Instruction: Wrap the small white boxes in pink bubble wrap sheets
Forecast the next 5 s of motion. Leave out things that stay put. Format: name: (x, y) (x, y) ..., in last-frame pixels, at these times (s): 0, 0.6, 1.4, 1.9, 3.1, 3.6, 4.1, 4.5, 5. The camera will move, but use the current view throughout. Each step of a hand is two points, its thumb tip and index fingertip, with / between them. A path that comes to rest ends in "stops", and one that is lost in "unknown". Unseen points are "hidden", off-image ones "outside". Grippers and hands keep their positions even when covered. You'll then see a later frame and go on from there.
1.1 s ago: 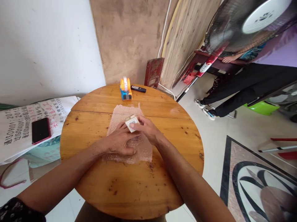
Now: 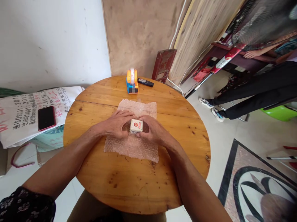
small white box with red logo: (136, 126) (137, 126) (137, 126) (138, 126) (131, 131) (133, 130) hidden hidden hidden
pink bubble wrap sheet: (133, 131) (133, 131) (140, 123) (140, 120) (137, 120) (134, 120) (133, 120) (135, 119) (138, 119)
left hand: (125, 132)/(137, 119) (126, 126)/(135, 114) (133, 131)/(132, 132) (135, 123)/(133, 124) (136, 126)/(133, 126) (128, 116)/(123, 114) (124, 127)/(116, 126) (129, 124)/(125, 124) (137, 126)/(134, 126)
right hand: (137, 135)/(136, 123) (141, 136)/(135, 120) (151, 112)/(145, 115) (144, 123)/(148, 124) (138, 132)/(135, 132) (136, 134)/(135, 132) (136, 135)/(132, 131) (136, 136)/(131, 130) (138, 134)/(136, 128)

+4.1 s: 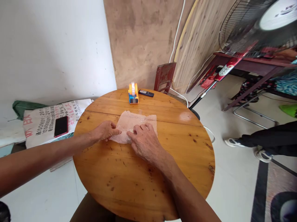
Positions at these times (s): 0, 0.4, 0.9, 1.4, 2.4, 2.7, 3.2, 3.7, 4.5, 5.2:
pink bubble wrap sheet: (132, 127) (133, 126) (136, 125) (141, 127) (138, 129) (141, 132) (141, 133) (142, 132) (137, 130) (138, 129)
left hand: (123, 133)/(117, 132) (127, 130)/(124, 130) (134, 132)/(131, 132) (134, 137)/(137, 137) (136, 140)/(140, 139) (135, 139)/(140, 134) (134, 140)/(141, 134) (135, 140)/(143, 136) (136, 139)/(141, 128) (139, 140)/(140, 128)
right hand: (134, 140)/(131, 137) (133, 141)/(129, 136) (135, 140)/(133, 134) (140, 140)/(142, 130) (138, 142)/(139, 135) (141, 132)/(148, 137) (149, 137)/(153, 141) (145, 133)/(148, 131) (142, 139)/(143, 124) (144, 143)/(142, 123)

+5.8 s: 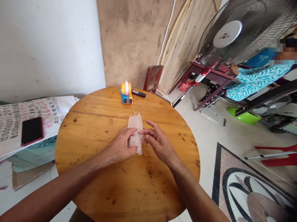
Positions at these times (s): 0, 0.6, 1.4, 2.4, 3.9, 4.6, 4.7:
pink bubble wrap sheet: (135, 134) (136, 135) (136, 134) (136, 130) (133, 144) (131, 142) (131, 144)
left hand: (133, 146)/(138, 130) (134, 147)/(136, 128) (135, 147)/(141, 140) (134, 144)/(141, 137) (129, 144)/(133, 141) (131, 137)/(131, 137) (132, 136)/(131, 137)
right hand: (146, 135)/(144, 121) (139, 126)/(132, 124) (145, 120)/(145, 121) (139, 118)/(143, 118) (139, 150)/(134, 149) (133, 148)/(134, 128) (133, 149)/(135, 129)

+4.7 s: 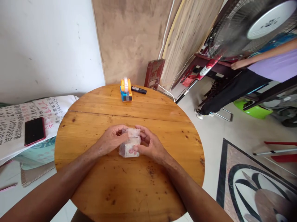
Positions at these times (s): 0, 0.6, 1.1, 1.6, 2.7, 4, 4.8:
left hand: (132, 134)/(131, 135) (133, 136)/(132, 136) (131, 141)/(130, 124) (130, 137)/(132, 127) (131, 136)/(131, 137) stops
right hand: (132, 148)/(135, 127) (130, 141)/(135, 127) (134, 132)/(138, 120) (135, 129)/(135, 123) (139, 142)/(129, 133) (141, 139)/(133, 133) (140, 142)/(130, 133)

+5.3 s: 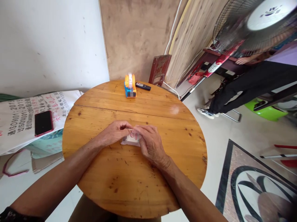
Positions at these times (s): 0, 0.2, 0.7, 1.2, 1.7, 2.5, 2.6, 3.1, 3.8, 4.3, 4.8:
right hand: (142, 138)/(132, 128) (143, 137)/(137, 130) (139, 135)/(135, 136) (139, 128)/(137, 130) (141, 126)/(139, 128) (138, 135)/(135, 137) (138, 136)/(135, 137) (138, 137)/(135, 138) (138, 136)/(135, 138) (137, 137)/(133, 137) (138, 136)/(133, 136)

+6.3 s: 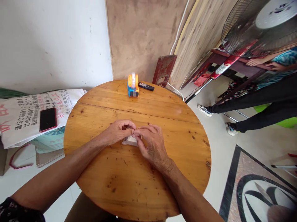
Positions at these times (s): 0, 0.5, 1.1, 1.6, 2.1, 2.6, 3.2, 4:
small white box with red logo: (132, 138) (133, 137) (134, 136) (134, 137) (132, 138) (133, 137) (134, 137) (138, 141)
pink bubble wrap sheet: (131, 139) (132, 138) (133, 138) (133, 139) (131, 139) (132, 139) (133, 138) (138, 138)
left hand: (137, 131)/(135, 132) (136, 131)/(135, 132) (135, 132)/(135, 131) (134, 129)/(135, 127) (135, 130)/(136, 130) (134, 130)/(134, 131) (131, 130)/(134, 124) (138, 144)/(142, 122)
right hand: (139, 136)/(134, 135) (142, 135)/(137, 133) (148, 131)/(142, 125) (144, 136)/(139, 132) (138, 137)/(134, 137) (138, 135)/(134, 137) (139, 133)/(136, 135) (149, 126)/(148, 127)

